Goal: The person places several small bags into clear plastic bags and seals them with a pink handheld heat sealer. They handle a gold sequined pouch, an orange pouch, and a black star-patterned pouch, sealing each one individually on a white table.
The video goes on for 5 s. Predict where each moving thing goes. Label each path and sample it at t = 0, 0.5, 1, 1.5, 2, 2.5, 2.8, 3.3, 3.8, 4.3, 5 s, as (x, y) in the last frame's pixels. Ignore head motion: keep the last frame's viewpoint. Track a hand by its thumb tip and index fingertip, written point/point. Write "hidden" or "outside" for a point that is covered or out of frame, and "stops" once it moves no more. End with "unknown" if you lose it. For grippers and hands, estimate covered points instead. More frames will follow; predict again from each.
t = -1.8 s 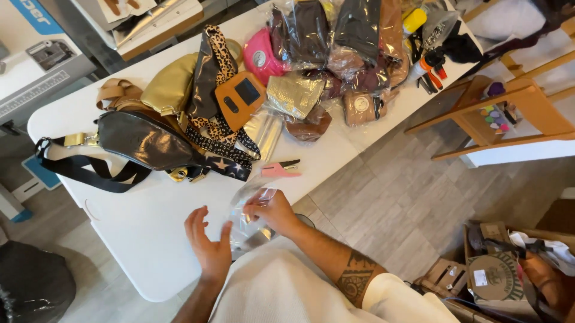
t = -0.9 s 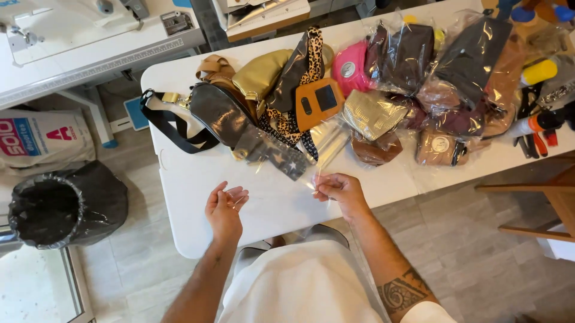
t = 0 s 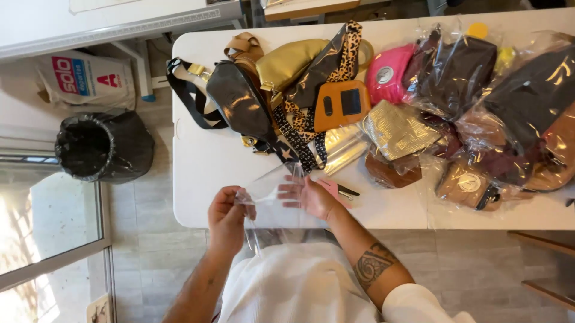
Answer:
clear plastic bag: (270, 202) (237, 182) (238, 195) (258, 191) (277, 159) (244, 191) (236, 164) (247, 173) (233, 165) (200, 181) (217, 139)
orange pouch with black patches: (341, 105) (341, 105) (341, 105) (341, 105) (341, 105) (345, 100) (325, 101) (357, 132) (308, 194) (270, 190) (255, 159)
left hand: (245, 205)/(243, 193) (187, 185)/(176, 175) (212, 180)/(213, 178) (268, 221)/(267, 223) (279, 198)/(286, 197) (218, 191)/(221, 186) (217, 179)/(224, 171) (246, 157)/(250, 156) (253, 184)/(258, 183) (254, 183)/(256, 184) (248, 181)/(236, 171)
right hand: (307, 173)/(284, 176) (276, 186)/(282, 178) (263, 196)/(272, 185) (259, 196)/(269, 173) (292, 132)/(287, 130) (317, 96)/(319, 77) (331, 94)/(330, 92) (351, 137)/(367, 112) (308, 195)/(312, 181) (266, 196)/(272, 185) (249, 180)/(250, 170)

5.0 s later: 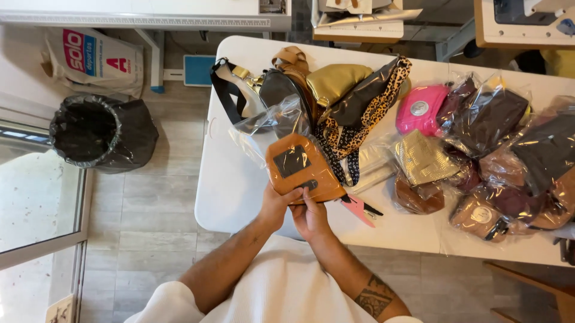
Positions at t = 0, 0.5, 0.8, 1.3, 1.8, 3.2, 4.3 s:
clear plastic bag: (279, 144) (291, 187) (298, 190) (311, 201) (302, 201) (318, 210) (272, 223)
orange pouch with black patches: (301, 168) (294, 190) (303, 191) (316, 201) (311, 201) (317, 209) (271, 223)
left hand: (307, 188)/(294, 177) (286, 196)/(283, 197) (277, 189)/(272, 185) (302, 208)/(302, 197) (315, 209)/(306, 212) (300, 217)/(287, 214) (286, 227)/(288, 222)
right hand: (305, 188)/(303, 178) (316, 211)/(319, 192) (324, 206)/(321, 202) (332, 205)/(324, 209) (330, 215)/(341, 196) (337, 215)/(340, 215) (300, 245)/(304, 227)

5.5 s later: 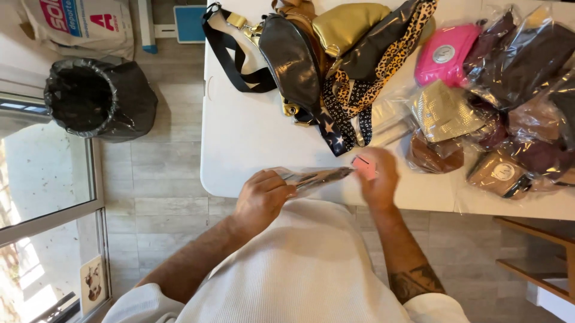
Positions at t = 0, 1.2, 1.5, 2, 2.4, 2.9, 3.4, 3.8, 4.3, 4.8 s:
clear plastic bag: (305, 179) (325, 158) (326, 157) (324, 157) (323, 162) (281, 143) (321, 159) (334, 144) (308, 145) (303, 142)
orange pouch with black patches: (305, 179) (315, 155) (317, 157) (320, 156) (313, 159) (275, 134) (309, 139) (337, 144) (308, 145) (301, 139)
pink stapler-style sealer: (365, 167) (338, 185) (326, 189) (331, 191) (341, 188) (335, 187) (327, 187) (324, 182) (370, 173) (339, 162)
left hand: (296, 188)/(293, 192) (325, 170)/(309, 178) (326, 173)/(313, 179) (322, 173)/(309, 180) (311, 174)/(307, 179) (313, 171)/(303, 172) (314, 173)/(307, 171) (312, 168)/(308, 169) (280, 147)/(280, 150) (335, 176)/(329, 180)
right hand: (353, 164)/(363, 151) (372, 189)/(361, 158) (363, 192)/(351, 161) (361, 201)/(369, 168) (365, 200)/(369, 160) (356, 196)/(365, 161) (345, 193)/(356, 162) (343, 193)/(359, 167) (366, 185)/(381, 170) (353, 170)/(324, 161)

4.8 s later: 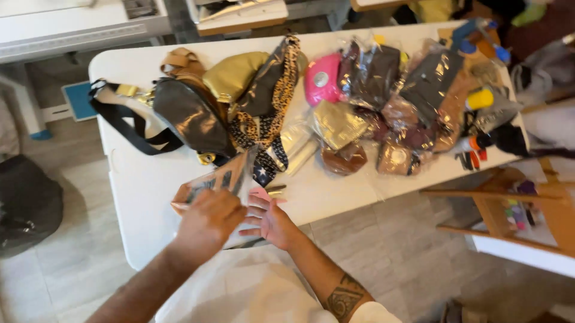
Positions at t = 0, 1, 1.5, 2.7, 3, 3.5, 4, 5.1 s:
clear plastic bag: (218, 187) (346, 135) stops
orange pouch with black patches: (216, 185) (348, 135) stops
pink stapler-style sealer: (267, 193) (267, 193) (264, 199) (232, 203) stops
brown leather pouch in plastic wrap: (343, 159) (343, 159) (330, 170) (317, 177) stops
spray can with yellow cap: (478, 100) (478, 100) (478, 100) (478, 100) (478, 100) (478, 100) (483, 97) (572, 49)
orange and white spray can with black cap: (470, 144) (470, 144) (470, 144) (470, 144) (470, 144) (470, 144) (469, 142) (563, 66)
left hand: (245, 211)/(243, 216) (258, 217)/(258, 190) (252, 214)/(251, 192) (272, 225)/(267, 213) (341, 235)/(334, 235) (485, 165)/(484, 132) (480, 148)/(476, 131) (571, 72)/(569, 54)
right hand: (274, 197)/(249, 197) (323, 190)/(323, 187) (317, 184)/(332, 170) unknown

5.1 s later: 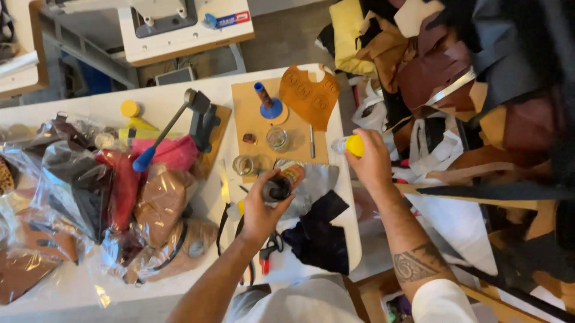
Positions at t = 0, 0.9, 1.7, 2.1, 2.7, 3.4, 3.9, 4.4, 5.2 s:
spray can with yellow cap: (349, 145) (326, 131) (298, 160) hidden hidden hidden hidden hidden hidden
orange and white spray can with black cap: (283, 182) (301, 129) (273, 158) hidden hidden hidden hidden hidden hidden
left hand: (292, 194)/(275, 169) (318, 134)/(287, 109) (204, 290)/(203, 282) outside outside outside outside outside outside
right hand: (346, 151)/(355, 129) (323, 140)/(323, 110) (256, 284)/(253, 281) outside outside outside outside outside outside

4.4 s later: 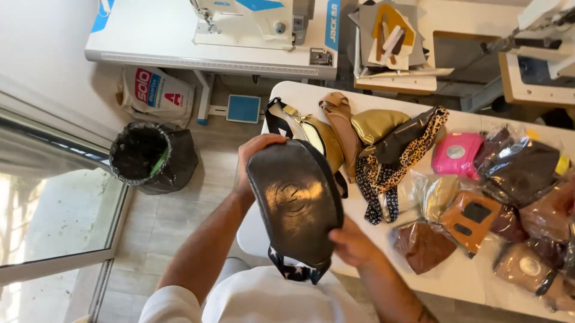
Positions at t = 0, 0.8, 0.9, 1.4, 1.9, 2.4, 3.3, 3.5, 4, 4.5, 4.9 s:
black fanny pack with star strap: (294, 201) (278, 168) (274, 166) (264, 188) (288, 222) (340, 231) (297, 182) stops
clear plastic bag: hidden hidden hidden hidden hidden hidden hidden hidden (397, 202) (388, 199) (360, 213)
left hand: (283, 153)/(285, 140) (244, 182)/(270, 171) (242, 195)/(266, 168) (246, 195)/(263, 193) (278, 224)/(274, 205) (336, 235)/(328, 228) (290, 190)/(277, 174) (287, 190)/(273, 167) (267, 194)/(258, 180) (295, 200)/(292, 183) (348, 246)/(355, 223)
right hand: (324, 236)/(314, 209) (296, 188)/(306, 180) (292, 185)/(303, 179) (251, 224)/(266, 200) (331, 202)/(321, 184) (344, 231)/(357, 201) (399, 207)/(408, 204) (394, 204)/(416, 213) (403, 211)/(398, 212) (396, 207)/(396, 206) (369, 232)/(375, 231)

